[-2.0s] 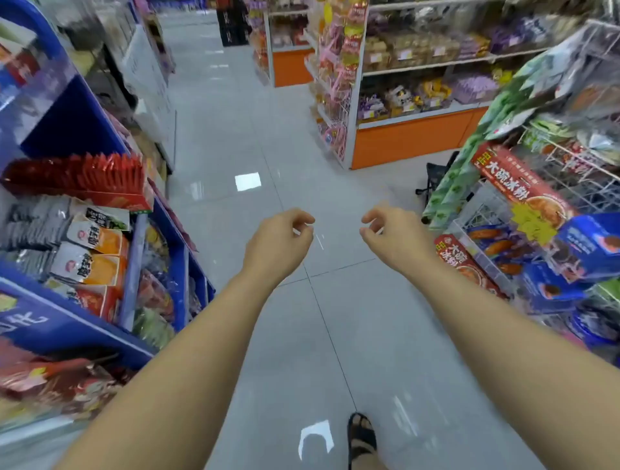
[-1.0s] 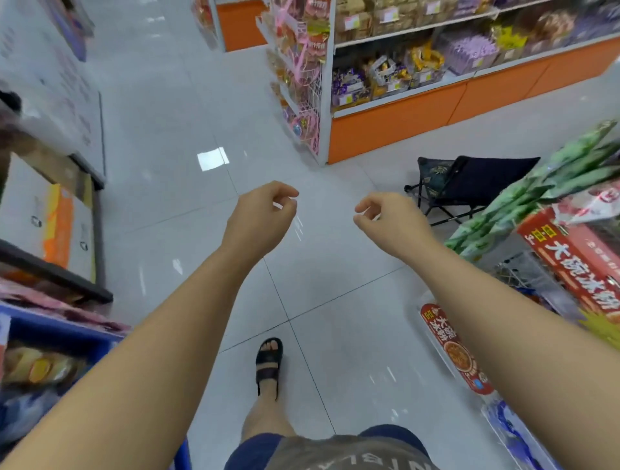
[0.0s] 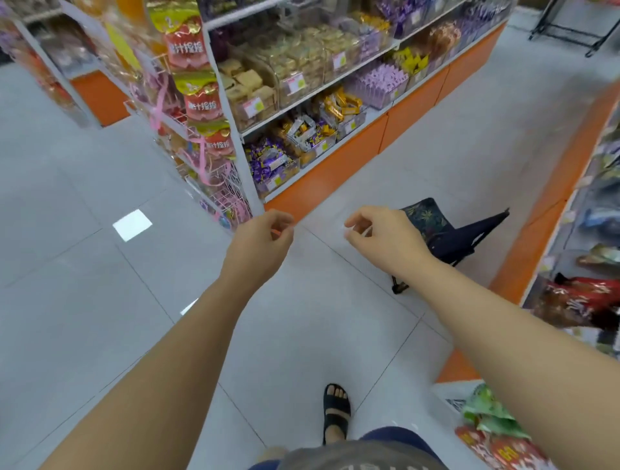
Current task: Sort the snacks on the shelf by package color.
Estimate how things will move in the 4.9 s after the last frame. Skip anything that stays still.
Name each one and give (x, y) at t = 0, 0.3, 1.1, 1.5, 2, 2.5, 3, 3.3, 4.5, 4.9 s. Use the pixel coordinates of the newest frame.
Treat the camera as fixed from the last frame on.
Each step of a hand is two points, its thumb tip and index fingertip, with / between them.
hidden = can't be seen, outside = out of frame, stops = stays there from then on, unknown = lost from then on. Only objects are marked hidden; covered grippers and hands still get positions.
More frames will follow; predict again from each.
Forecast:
left hand: (289, 224)/(293, 218) (304, 139)/(307, 138) (357, 57)/(361, 59) (384, 35)/(387, 37) (374, 23)/(378, 23) (361, 35)/(360, 37) (334, 102)/(333, 102) (325, 125)/(321, 124) (328, 130)/(319, 134) (327, 128)/(319, 132)
right hand: (347, 229)/(345, 228) (345, 150)/(344, 149) (381, 69)/(381, 70) (402, 41)/(400, 42) (388, 18)/(386, 22) (374, 31)/(371, 34) (349, 89)/(348, 91) (337, 118)/(330, 113) (338, 120)/(331, 116) (335, 113)/(329, 101)

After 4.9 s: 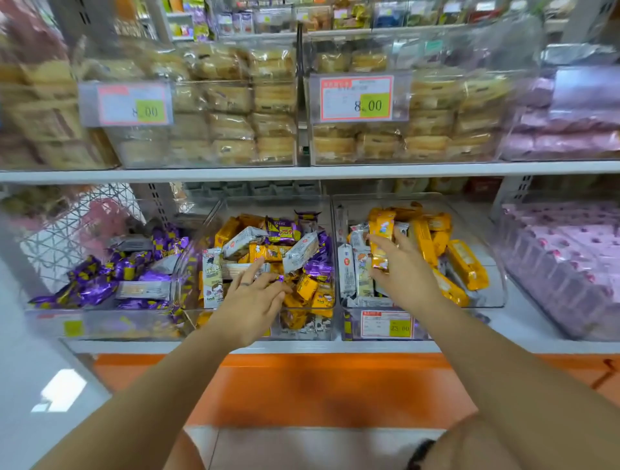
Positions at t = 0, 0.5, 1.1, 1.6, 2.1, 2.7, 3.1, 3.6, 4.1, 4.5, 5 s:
white snack packet: (300, 252) (300, 252) (300, 252) (260, 227) (250, 231) stops
purple and yellow snack packet: hidden hidden (261, 298) (261, 298) (261, 298) (265, 298) (320, 246) (369, 268) (363, 277) stops
purple snack packet: (320, 264) (320, 264) (320, 264) hidden hidden (293, 225) (366, 234) (397, 278) stops
long orange snack packet: (448, 288) (448, 288) (448, 288) (448, 288) (448, 288) (448, 288) (448, 288) (441, 283) (405, 242) (287, 222) (286, 236)
orange snack packet: hidden hidden hidden (379, 242) (379, 242) (379, 242) (379, 242) (379, 242) (379, 239) (380, 236) (376, 226)
left hand: (281, 289)/(292, 286) (285, 289)/(288, 285) (271, 261)/(265, 238) (245, 264)/(250, 252) (217, 263)/(217, 237) (266, 297)/(268, 274) (322, 246)/(314, 231) (375, 256)/(373, 225) (381, 255)/(383, 216) (291, 221)/(279, 209) (292, 249)/(294, 234)
right hand: (368, 267)/(369, 232) (357, 281)/(362, 228) (354, 269)/(345, 233) (249, 236)/(251, 208) (267, 240)/(260, 214) (297, 238)/(294, 227) (367, 244)/(371, 239) (432, 275)/(434, 260) (408, 250)/(412, 225) (376, 243)/(388, 216) (366, 235)/(384, 212)

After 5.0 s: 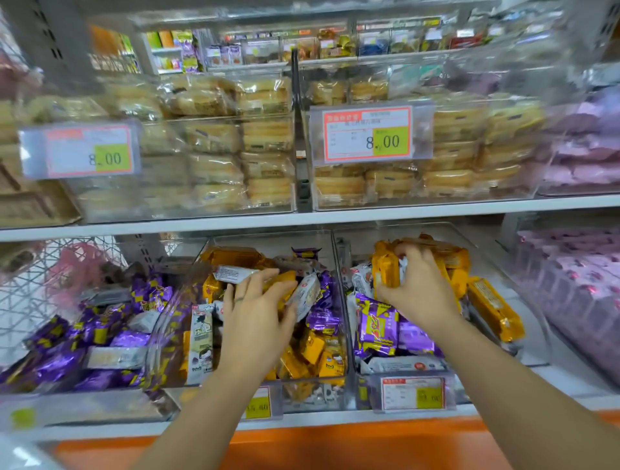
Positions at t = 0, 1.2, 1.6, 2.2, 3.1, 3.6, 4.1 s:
orange snack packet: (386, 266) (276, 291) (282, 292) stops
purple and yellow snack packet: (323, 318) hidden (314, 317) (392, 275) hidden hidden hidden
long white snack packet: (304, 296) (304, 296) (304, 296) (301, 312) (294, 341) (287, 341) (287, 341)
left hand: (292, 301)/(293, 282) (233, 325)/(238, 281) (246, 315)/(253, 286) (307, 293)/(319, 275) (290, 345)/(296, 317) (328, 298)/(331, 272) (328, 299)/(328, 276)
right hand: (376, 279)/(395, 250) (268, 286)/(250, 269) (320, 316)/(311, 304) (402, 278)/(391, 268) (347, 299)/(337, 291) (362, 288)/(352, 280) (359, 294)/(350, 288)

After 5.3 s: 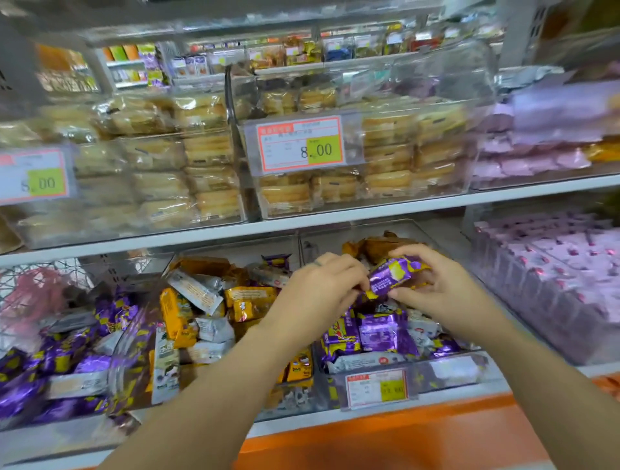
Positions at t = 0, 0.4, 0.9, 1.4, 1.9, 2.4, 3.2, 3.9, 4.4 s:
purple and yellow snack packet: (392, 275) (430, 322) (437, 330) stops
orange snack packet: (402, 280) (402, 280) (402, 280) (402, 266) (323, 266) (256, 304) (269, 305) stops
long orange snack packet: (448, 295) (448, 295) (448, 296) (450, 282) (357, 274) (295, 320) (295, 320) hidden hidden
purple and yellow snack packet: (276, 262) (276, 262) (276, 262) (276, 262) (276, 262) (276, 262) (280, 262) (315, 262) (422, 296)
left hand: (357, 293)/(366, 285) (408, 316)/(401, 301) (401, 296)/(401, 271) (413, 274)/(414, 253) (332, 275)/(332, 241) (259, 292)/(264, 270) (274, 260)/(265, 257) (308, 262)/(308, 249) (334, 275)/(336, 265)
right hand: (385, 295)/(385, 259) (406, 334)/(414, 310) (451, 310)/(436, 279) (462, 296)/(456, 282) (359, 283)/(356, 271) (287, 299)/(289, 294) (300, 286)/(293, 281) (313, 276)/(311, 245) (407, 300)/(416, 294)

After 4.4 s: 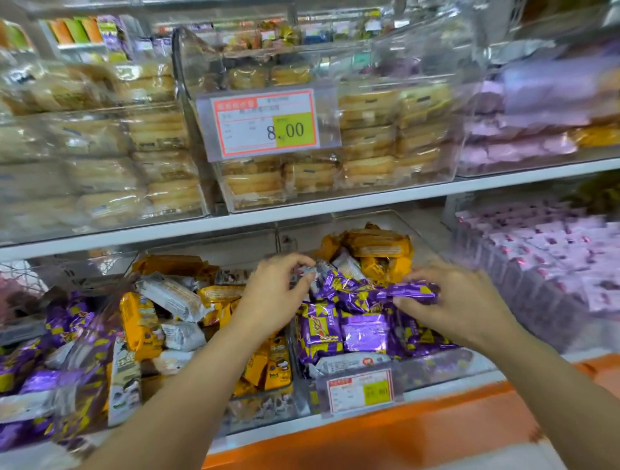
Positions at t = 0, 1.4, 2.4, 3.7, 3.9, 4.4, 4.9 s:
bunch of orange snack packets: (376, 244) (254, 266) (155, 302) hidden hidden hidden hidden
small orange snack packet: hidden hidden hidden (142, 316) (143, 298) (184, 306) hidden
purple and yellow snack packet: hidden hidden hidden hidden (126, 322) (126, 322) (155, 314)
left hand: (313, 272)/(316, 261) (187, 287)/(198, 277) (79, 338)/(93, 329) (74, 321)/(83, 312) (80, 313)/(94, 301) (88, 320)/(101, 307) (59, 315)/(64, 306)
right hand: (391, 297)/(400, 290) (252, 283)/(260, 247) (171, 350)/(160, 310) (132, 325)/(127, 316) (135, 306)/(137, 300) (179, 295)/(173, 280) (147, 328)/(150, 308)

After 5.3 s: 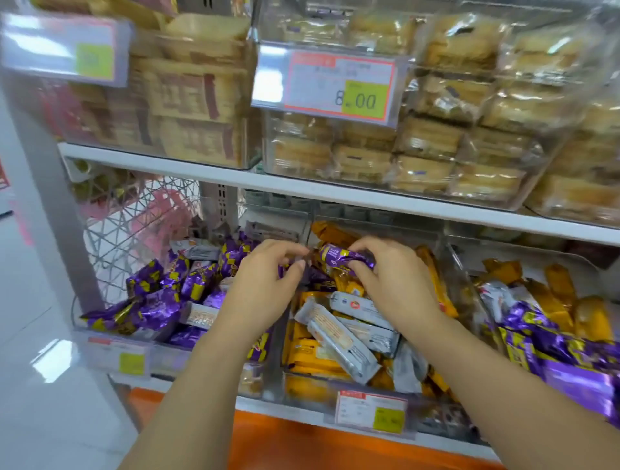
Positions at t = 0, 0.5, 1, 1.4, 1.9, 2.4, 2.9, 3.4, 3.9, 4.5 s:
purple and yellow snack packet: (346, 257) (547, 296) hidden hidden hidden hidden hidden hidden hidden hidden
white snack packet with red logo: (496, 298) (496, 298) (506, 301) (505, 302) (509, 277) (404, 275) (411, 263) stops
purple and yellow snack packet: hidden hidden (319, 278) (319, 278) (319, 278) (319, 278) (314, 280) (314, 276) (366, 244) (593, 297)
long white snack packet: (409, 367) (409, 367) (409, 367) (409, 367) (409, 367) (409, 367) (409, 367) (409, 367) (409, 367) (454, 313)
left hand: (299, 257)/(309, 248) (439, 295)/(447, 288) (477, 293)/(486, 286) (465, 286)/(473, 276) (372, 260)/(385, 252) (298, 258)/(307, 248) (266, 251)/(276, 242) (275, 252)/(285, 243) (315, 282)/(327, 273) (499, 364)/(498, 324)
right hand: (349, 255)/(346, 242) (572, 320)/(566, 302) (504, 292)/(498, 258) (499, 311)/(492, 287) (506, 311)/(503, 277) (398, 278)/(409, 246) (316, 278)/(309, 267) (315, 269)/(313, 271) (375, 246)/(376, 247) (599, 334)/(607, 331)

